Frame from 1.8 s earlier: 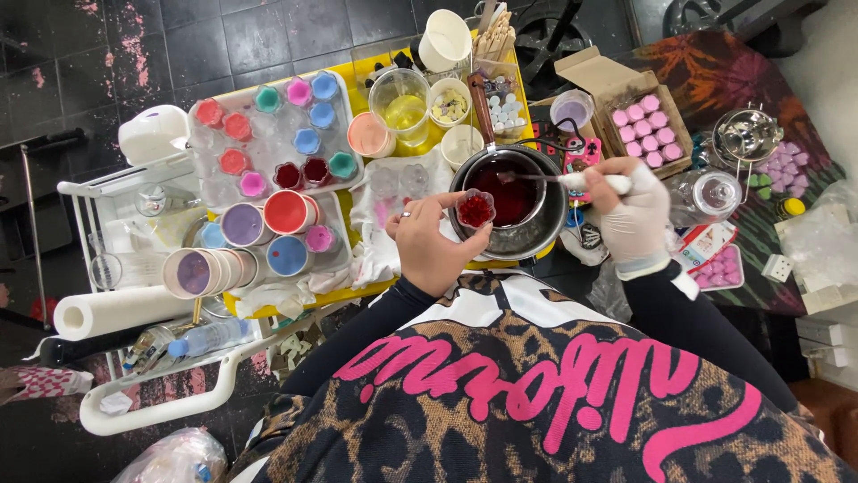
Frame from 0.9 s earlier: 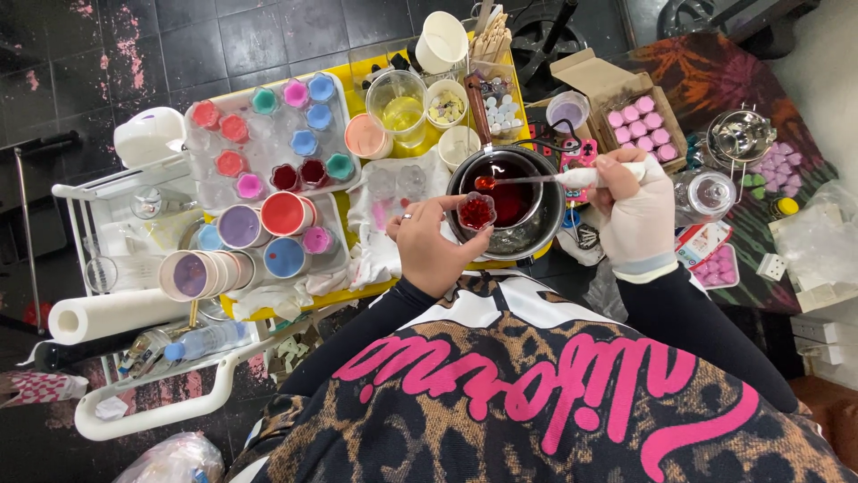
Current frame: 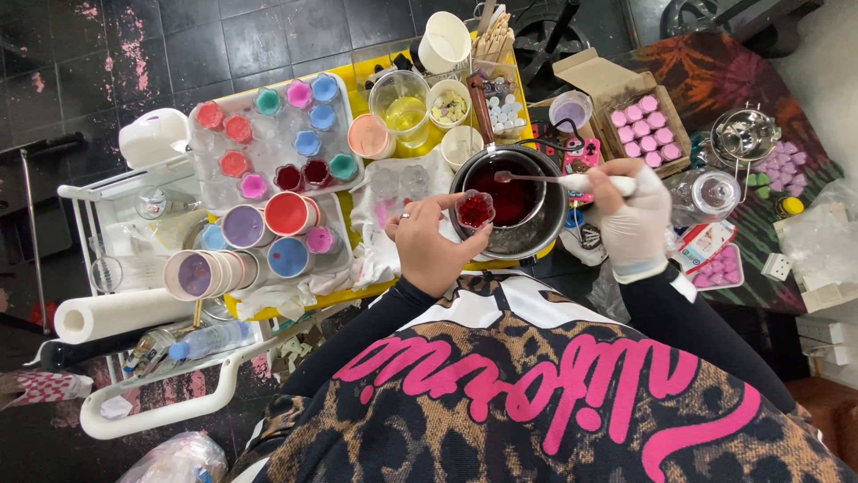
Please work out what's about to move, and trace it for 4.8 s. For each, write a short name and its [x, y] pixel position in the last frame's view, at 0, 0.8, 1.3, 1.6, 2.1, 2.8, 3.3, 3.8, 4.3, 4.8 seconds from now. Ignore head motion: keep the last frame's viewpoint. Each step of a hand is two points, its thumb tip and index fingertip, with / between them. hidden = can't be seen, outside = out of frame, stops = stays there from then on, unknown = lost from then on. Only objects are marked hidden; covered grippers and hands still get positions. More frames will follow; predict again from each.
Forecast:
long metal spoon with white handle: [564, 181] [565, 176] [549, 221] [576, 181] [544, 188] [559, 197] [573, 197] [543, 191] [572, 176] [552, 214]
right hand: [596, 174]/[597, 175] [609, 161]/[609, 165] [576, 226]/[580, 224] [613, 179]/[615, 176] [571, 174]/[575, 176] [603, 183]/[602, 186] [606, 199]/[610, 201] [570, 178]/[570, 179] [617, 161]/[620, 164] [580, 217]/[587, 218]

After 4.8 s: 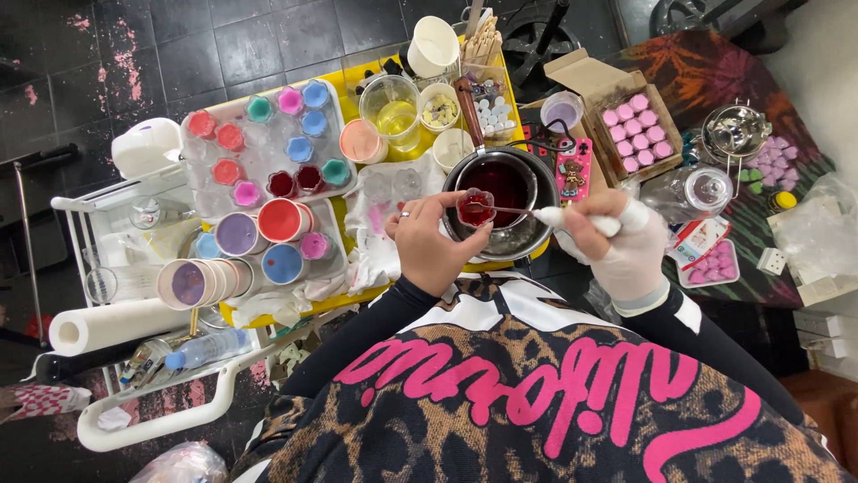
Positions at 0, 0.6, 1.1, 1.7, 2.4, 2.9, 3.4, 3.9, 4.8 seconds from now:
long metal spoon with white handle: [542, 215] [544, 189] [551, 181] [547, 211] [543, 187] [542, 181] [549, 196] [561, 194] [555, 179]
right hand: [569, 217]/[577, 217] [568, 179]/[569, 179] [588, 167]/[590, 171] [583, 211]/[588, 210] [565, 179]/[566, 177] [578, 166]/[582, 169] [591, 181]/[591, 185] [601, 198]/[606, 200] [595, 164]/[596, 168]

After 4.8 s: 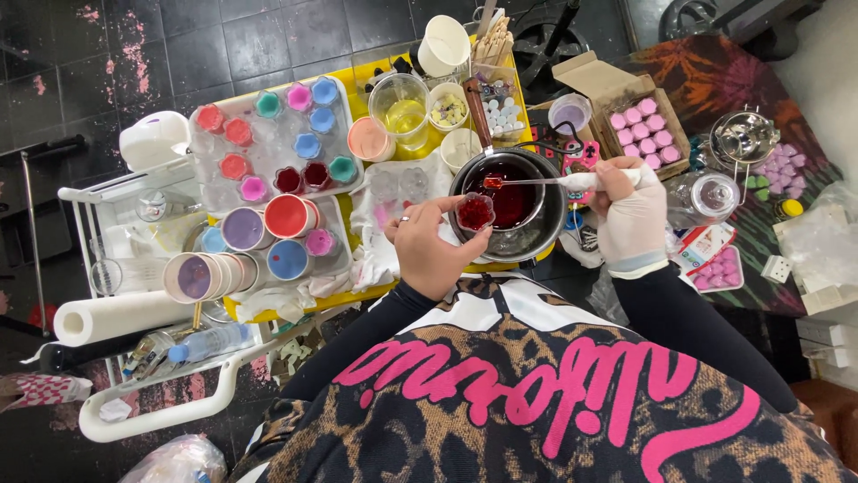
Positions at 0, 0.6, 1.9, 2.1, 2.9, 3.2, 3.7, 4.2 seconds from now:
long metal spoon with white handle: [563, 181] [546, 221] [568, 185] [555, 206] [551, 191] [545, 191] [566, 186] [547, 225]
right hand: [604, 166]/[605, 170] [570, 230]/[577, 227] [614, 170]/[616, 175] [601, 194]/[599, 195] [572, 188]/[575, 187] [577, 178]/[578, 181] [613, 169]/[615, 174] [571, 234]/[581, 234]

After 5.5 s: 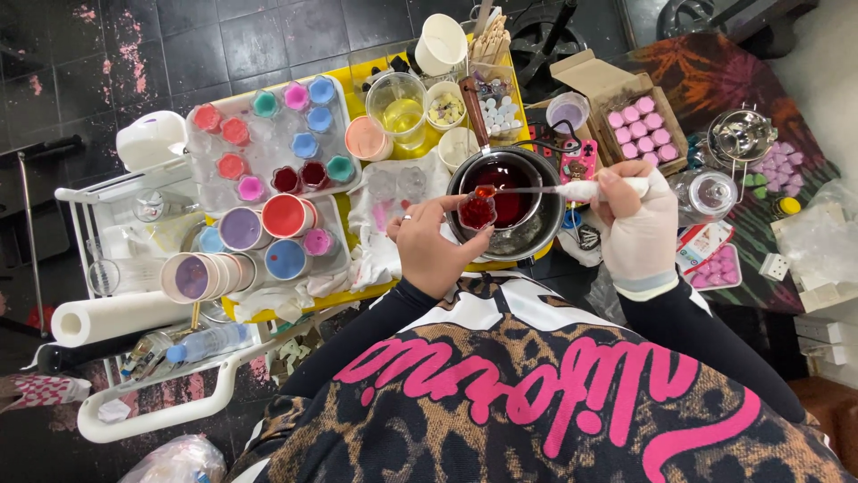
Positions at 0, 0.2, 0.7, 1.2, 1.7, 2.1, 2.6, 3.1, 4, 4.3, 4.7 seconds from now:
long metal spoon with white handle: [562, 189] [554, 205] [572, 186] [544, 188] [567, 178] [550, 213] [556, 183] [551, 185] [553, 221] [567, 184] [543, 193]
right hand: [609, 176]/[611, 181] [596, 196]/[596, 200] [605, 191]/[606, 194] [574, 175]/[577, 178] [615, 161]/[615, 166] [581, 218]/[589, 219] [583, 180]/[585, 182] [589, 169]/[592, 175] [581, 230]/[592, 230] [598, 181]/[600, 180] [574, 178]/[577, 181]

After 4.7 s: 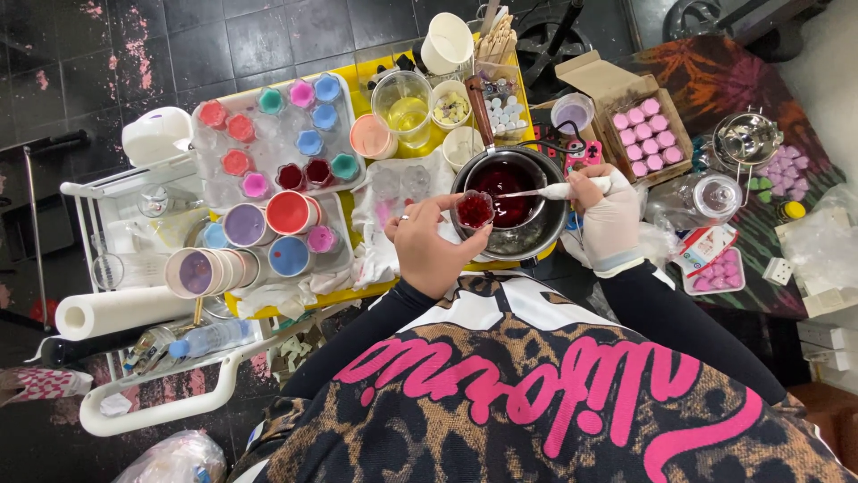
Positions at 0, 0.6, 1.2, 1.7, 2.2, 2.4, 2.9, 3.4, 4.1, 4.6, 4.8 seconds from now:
long metal spoon with white handle: [546, 192] [565, 190] [578, 192] [546, 191] [572, 177] [565, 195] [568, 204] [548, 186] [574, 188] [562, 220] [584, 185]
right hand: [577, 176]/[580, 180] [614, 174]/[617, 177] [615, 196]/[617, 197] [572, 179]/[574, 179] [621, 161]/[623, 167] [612, 178]/[612, 182] [602, 216]/[609, 215] [575, 175]/[578, 177] [621, 174]/[622, 177] [583, 236]/[594, 231] [621, 187]/[627, 188]

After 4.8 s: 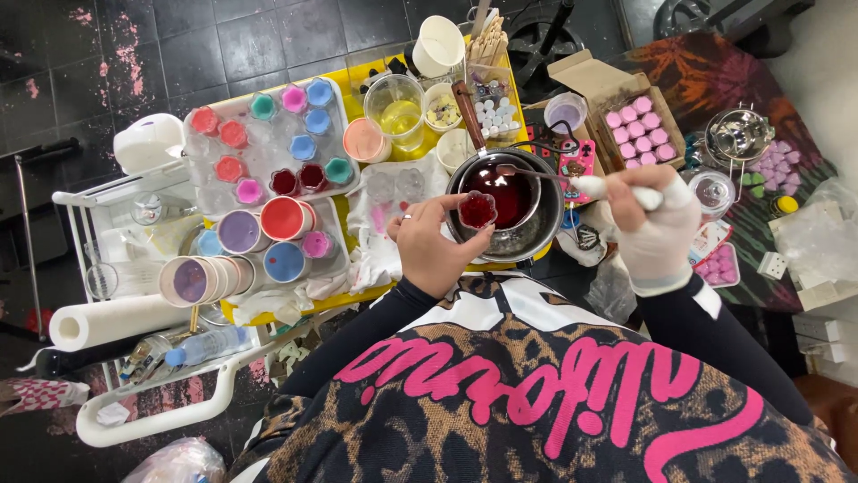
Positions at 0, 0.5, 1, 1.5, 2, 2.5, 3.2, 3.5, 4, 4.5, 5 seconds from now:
long metal spoon with white handle: [576, 182] [538, 189] [562, 177] [551, 211] [537, 189] [556, 176] [546, 213] [560, 181] [542, 187] [558, 191] [566, 199]
right hand: [613, 183]/[619, 184] [568, 175]/[570, 177] [609, 162]/[611, 165] [581, 216]/[591, 215] [562, 177]/[562, 177] [595, 159]/[597, 166] [576, 218]/[584, 216] [590, 176]/[592, 177] [578, 170]/[577, 173] [603, 173]/[604, 177] [601, 206]/[608, 208]

